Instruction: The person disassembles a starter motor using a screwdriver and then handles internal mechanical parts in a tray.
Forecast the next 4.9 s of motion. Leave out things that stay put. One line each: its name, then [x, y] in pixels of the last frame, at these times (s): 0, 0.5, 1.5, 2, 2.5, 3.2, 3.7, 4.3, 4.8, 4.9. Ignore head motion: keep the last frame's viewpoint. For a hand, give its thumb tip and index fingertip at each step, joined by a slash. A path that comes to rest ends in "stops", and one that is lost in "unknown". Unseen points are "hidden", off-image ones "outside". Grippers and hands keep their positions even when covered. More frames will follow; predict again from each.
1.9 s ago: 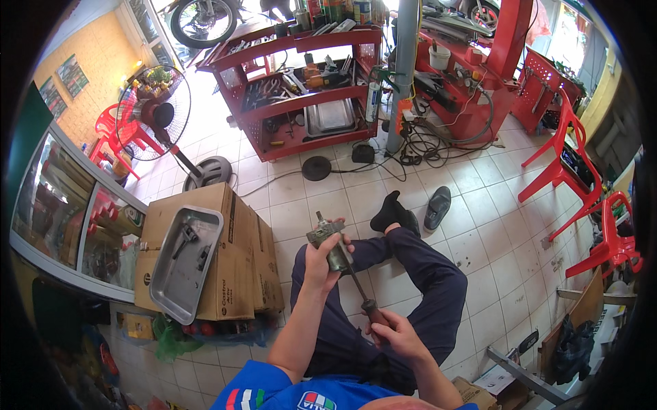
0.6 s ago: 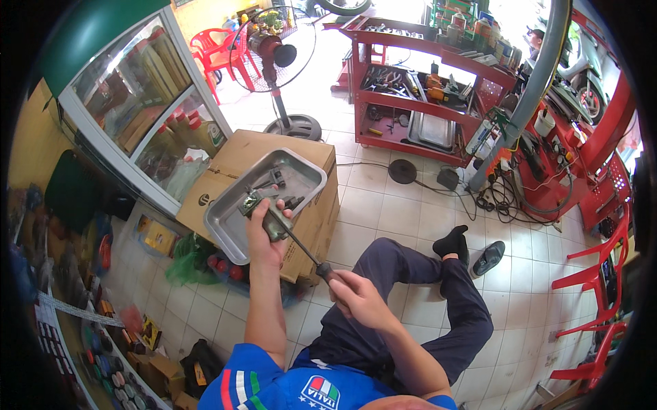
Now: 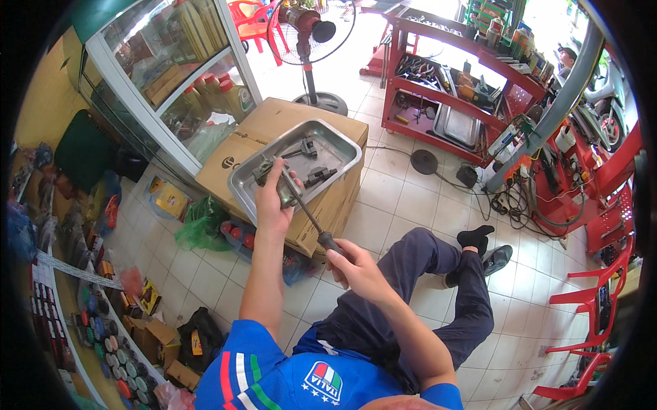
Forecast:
metal starter motor: [278, 182] [276, 174] [277, 168] [282, 168] [287, 168] [285, 168] [287, 170] [295, 174] [289, 175] [288, 175]
red and black handled screwdriver: [321, 234] [317, 224] [343, 213] [326, 216] [328, 215] [331, 214] [321, 227] [322, 239] [319, 234] [319, 232]
left hand: [280, 163]/[284, 162] [283, 158]/[280, 157] [277, 148]/[281, 151] [276, 142]/[292, 150] [280, 143]/[296, 150] [286, 147]/[289, 149] [296, 154]/[297, 153] [306, 162]/[306, 159] [296, 161]/[299, 157] [293, 161]/[296, 157]
right hand: [328, 255]/[326, 244] [321, 243]/[322, 232] [347, 234]/[348, 227] [333, 234]/[336, 224] [336, 233]/[338, 224] [340, 231]/[342, 222] [320, 246]/[324, 249] [311, 250]/[309, 257] [314, 251]/[314, 252] [316, 251]/[317, 250]

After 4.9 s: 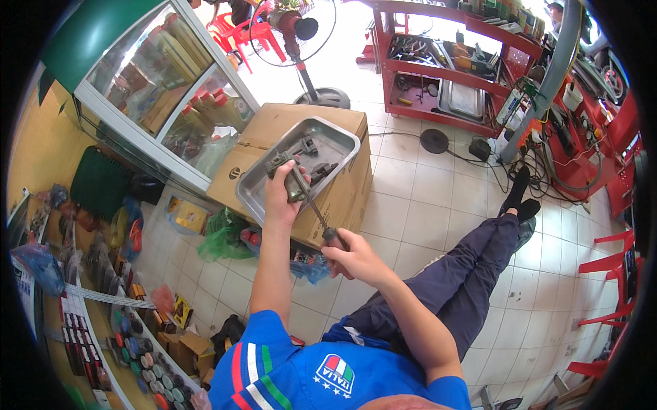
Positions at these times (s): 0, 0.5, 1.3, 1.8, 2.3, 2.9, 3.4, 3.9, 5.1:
metal starter motor: [288, 177] [284, 176] [273, 172] [302, 170] [441, 200] [462, 231] [458, 231] stops
red and black handled screwdriver: [326, 229] [322, 223] [360, 235] [388, 244] [453, 265] [459, 277] [449, 276] [439, 266] [447, 275]
left hand: [291, 163]/[295, 159] [287, 160]/[288, 161] [271, 153]/[270, 152] [279, 145]/[311, 143] [433, 167]/[454, 180] [463, 207]/[471, 221] [458, 209]/[467, 221] stops
right hand: [325, 248]/[327, 247] [326, 243]/[333, 232] [358, 257]/[367, 244] [382, 266]/[392, 252] [456, 278]/[456, 271] [460, 285]/[457, 284] [441, 291]/[437, 284] [424, 292]/[432, 281] [428, 290]/[434, 284]

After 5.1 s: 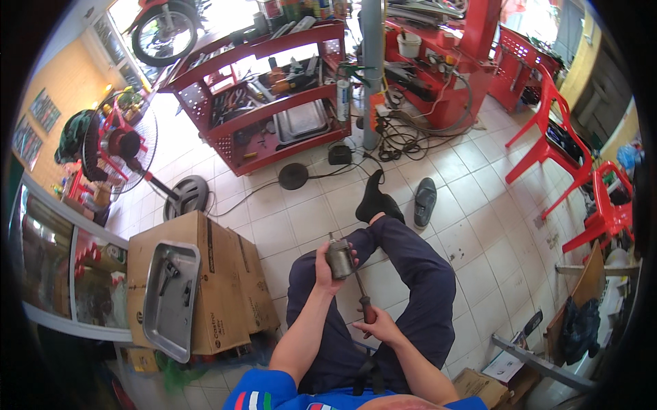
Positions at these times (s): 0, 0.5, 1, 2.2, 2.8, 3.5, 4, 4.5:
left hand: [326, 242]/[344, 242] [334, 244]/[349, 243] [340, 246]/[354, 245] [335, 243]/[349, 243] stops

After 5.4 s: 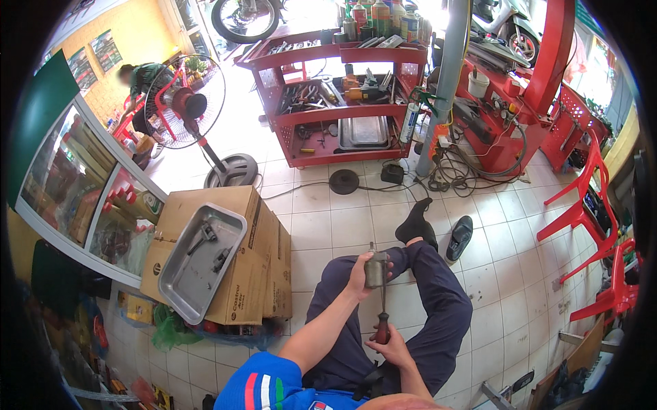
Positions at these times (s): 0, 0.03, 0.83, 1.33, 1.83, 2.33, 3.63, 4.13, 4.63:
red and black handled screwdriver: [384, 313] [385, 313] [384, 313] [385, 315] [383, 314] [381, 314] [387, 310] [387, 311] [414, 316]
right hand: [368, 341]/[376, 326] [368, 341]/[377, 326] [368, 341]/[373, 329] [367, 337]/[372, 334] [368, 342]/[375, 329] [368, 340]/[375, 325] [377, 329]/[384, 321] [379, 328]/[387, 324] [401, 321]/[400, 325]

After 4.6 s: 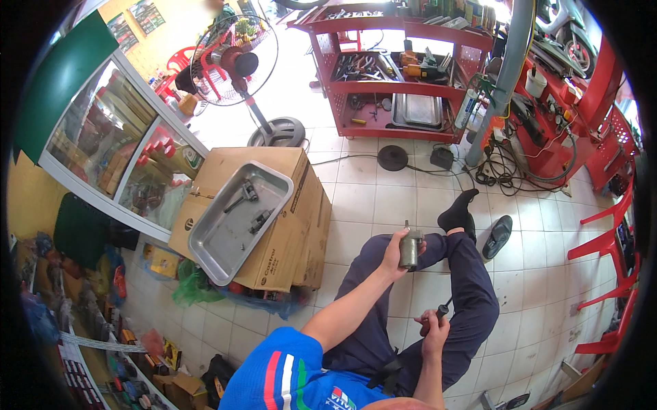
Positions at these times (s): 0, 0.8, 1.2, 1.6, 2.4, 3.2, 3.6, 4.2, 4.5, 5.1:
metal starter motor: [410, 250] [434, 286] stops
red and black handled screwdriver: [443, 309] [461, 297] stops
left hand: [406, 230]/[420, 235] [442, 274]/[441, 269] stops
right hand: [431, 311]/[428, 315] [446, 290]/[444, 288] [444, 291]/[443, 290] [445, 289]/[442, 290] [448, 290]/[445, 289] [445, 291]/[444, 291] [447, 290]/[445, 291] [447, 290]/[444, 287] [446, 290]/[443, 291] [446, 291]/[444, 292]

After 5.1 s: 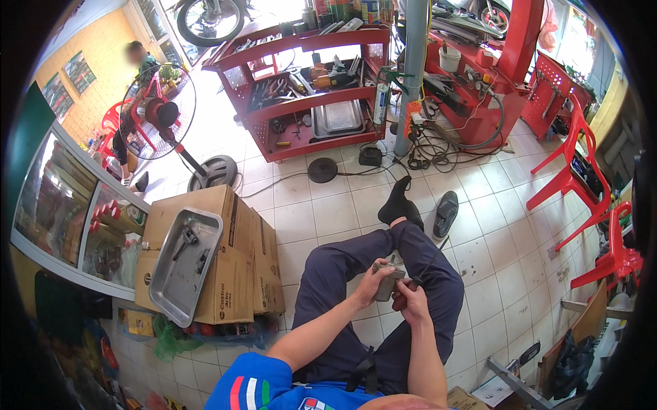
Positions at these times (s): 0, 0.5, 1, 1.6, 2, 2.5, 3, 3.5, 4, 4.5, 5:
metal starter motor: [388, 281] [389, 279] [388, 280] [390, 281] [389, 279] [389, 279] [378, 273] [231, 267] [176, 270] [165, 278] [174, 281]
left hand: [390, 268]/[390, 264] [392, 268]/[391, 265] [389, 266]/[390, 264] [392, 267]/[392, 265] [392, 267]/[392, 264] [391, 267]/[391, 263] [378, 258]/[381, 255] [210, 247]/[227, 241] [158, 256]/[167, 250] [151, 259]/[160, 257] [170, 261]/[170, 264]

